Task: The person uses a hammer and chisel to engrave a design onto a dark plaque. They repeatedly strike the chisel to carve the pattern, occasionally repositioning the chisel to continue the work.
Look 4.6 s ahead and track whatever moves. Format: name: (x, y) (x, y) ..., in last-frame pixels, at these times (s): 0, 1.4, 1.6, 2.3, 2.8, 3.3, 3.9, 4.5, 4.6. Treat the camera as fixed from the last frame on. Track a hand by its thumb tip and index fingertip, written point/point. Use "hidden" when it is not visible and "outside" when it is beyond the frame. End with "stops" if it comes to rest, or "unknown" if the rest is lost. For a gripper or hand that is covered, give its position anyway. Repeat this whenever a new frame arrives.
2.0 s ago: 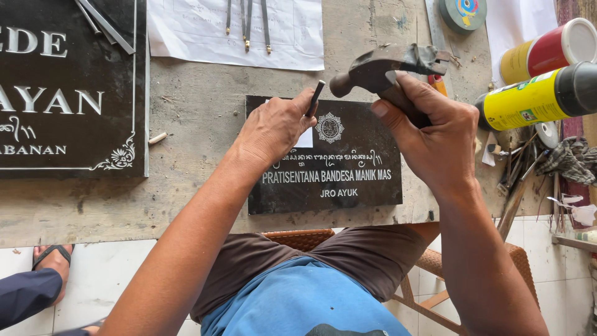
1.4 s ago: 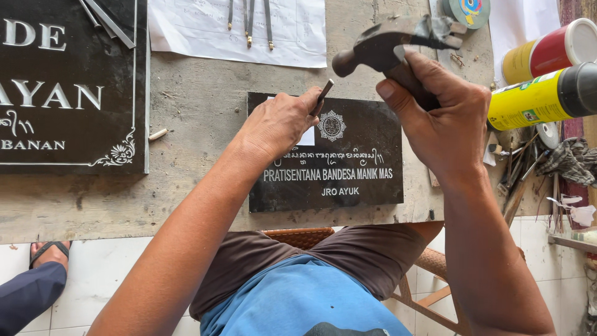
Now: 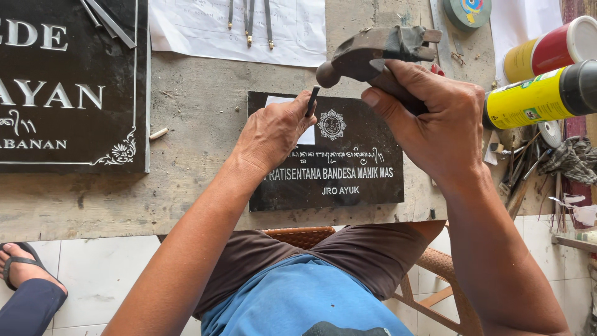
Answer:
claw hammer with dark handle: (385, 77) (378, 128) (378, 129) (396, 111) (394, 86) (381, 77) (364, 103) (400, 90) (395, 89)
thin metal chisel: (311, 104) (281, 85) (279, 75) (310, 107) (315, 105) (311, 109) (300, 118) (315, 102) (314, 102)
left hand: (315, 120)/(311, 101) (303, 91)/(293, 90) (305, 84)/(295, 83) (315, 120)/(307, 116) (318, 119)/(309, 118) (316, 120)/(305, 120) (306, 120)/(300, 120) (319, 120)/(309, 115) (318, 118)/(308, 115)
right hand: (369, 92)/(384, 63) (368, 130)/(366, 129) (368, 130)/(365, 129) (380, 124)/(382, 111) (378, 100)/(387, 79) (367, 94)/(375, 67) (358, 111)/(361, 97) (386, 102)/(396, 79) (384, 101)/(394, 78)

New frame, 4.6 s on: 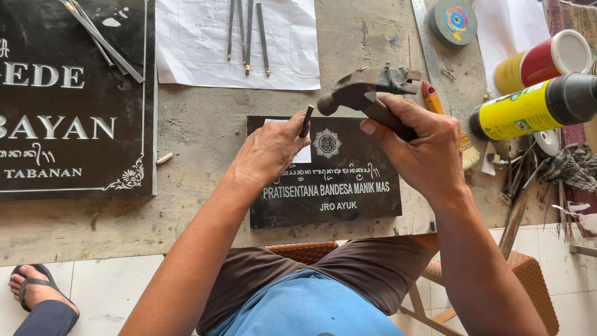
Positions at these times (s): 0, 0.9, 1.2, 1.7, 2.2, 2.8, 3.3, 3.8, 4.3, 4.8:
claw hammer with dark handle: (378, 110) (396, 108) (384, 139) (377, 143) (398, 118) (383, 135) (383, 136) (381, 126) (375, 129) (360, 128)
thin metal chisel: (306, 123) (309, 115) (233, 78) (238, 84) (253, 126) (286, 124) (287, 128) (269, 117) (274, 132) (243, 113)
left hand: (311, 138)/(301, 135) (310, 139)/(305, 129) (265, 81)/(253, 86) (261, 79)/(247, 78) (268, 126)/(262, 129) (294, 136)/(288, 134) (296, 140)/(290, 138) (286, 126)/(278, 126) (287, 137)/(281, 138) (269, 117)/(256, 114)
right hand: (368, 122)/(376, 100) (383, 121)/(392, 101) (377, 142)/(376, 146) (368, 148)/(366, 147) (387, 132)/(385, 127) (372, 144)/(372, 131) (367, 144)/(368, 131) (368, 138)/(372, 125) (359, 139)/(363, 126) (346, 148)/(354, 123)

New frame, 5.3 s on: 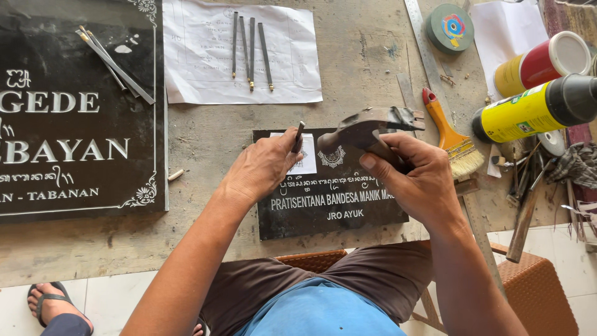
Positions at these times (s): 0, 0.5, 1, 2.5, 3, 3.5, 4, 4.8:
claw hammer with dark handle: (378, 147) (354, 143) (323, 142) (350, 120) (321, 131) (371, 147) (397, 147) (377, 126)
thin metal chisel: (298, 139) (278, 151) (276, 157) (287, 145) (283, 151) (294, 140) (319, 142) (315, 142)
left hand: (303, 155)/(294, 149) (289, 154)/(285, 157) (284, 161)/(281, 143) (296, 157)/(289, 147) (294, 158)/(286, 144) (297, 153)/(290, 143) (309, 162)/(307, 152) (305, 164)/(302, 149)
right hand: (363, 160)/(366, 150) (342, 154)/(350, 135) (312, 161)/(320, 137) (332, 133)/(337, 113) (309, 143)/(319, 126) (352, 157)/(356, 140) (384, 151)/(389, 146) (360, 138)/(369, 117)

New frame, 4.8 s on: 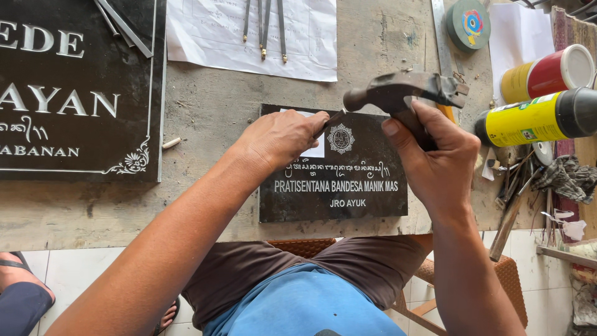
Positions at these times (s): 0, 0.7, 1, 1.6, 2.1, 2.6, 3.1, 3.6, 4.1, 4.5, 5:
claw hammer with dark handle: (407, 114) (395, 124) (391, 130) (404, 132) (390, 129) (373, 120) (345, 125) (356, 135) (420, 142) (420, 140) (407, 142)
thin metal chisel: (328, 123) (311, 130) (308, 135) (286, 124) (290, 130) (291, 134) (292, 137) (277, 123) (333, 127) (336, 131) (335, 132)
left hand: (315, 146)/(313, 129) (310, 144)/(311, 133) (305, 149)/(309, 130) (302, 134)/(292, 134) (305, 138)/(295, 137) (303, 139)/(294, 141) (299, 142)/(289, 136) (294, 135)/(284, 105) (320, 146)/(321, 136) (318, 147)/(322, 138) (315, 147)/(317, 140)
right hand: (386, 125)/(398, 103) (376, 126)/(384, 117) (374, 134)/(381, 121) (388, 138)/(395, 130) (376, 134)/(385, 133) (363, 129)/(369, 118) (334, 136)/(339, 103) (345, 149)/(352, 126) (404, 149)/(411, 138) (408, 148)/(415, 139) (395, 144)/(411, 125)

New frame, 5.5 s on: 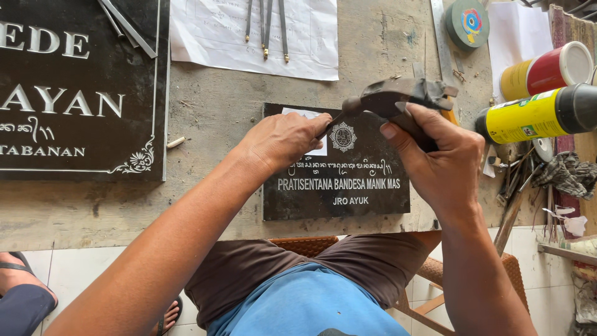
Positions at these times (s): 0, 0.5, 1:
thin metal chisel: (329, 126) (321, 127) (299, 116)
left hand: (319, 147)/(315, 131) (316, 147)/(316, 128) (313, 135)/(303, 122)
right hand: (389, 126)/(405, 102) (379, 123)/(390, 103) (391, 125)/(404, 102)

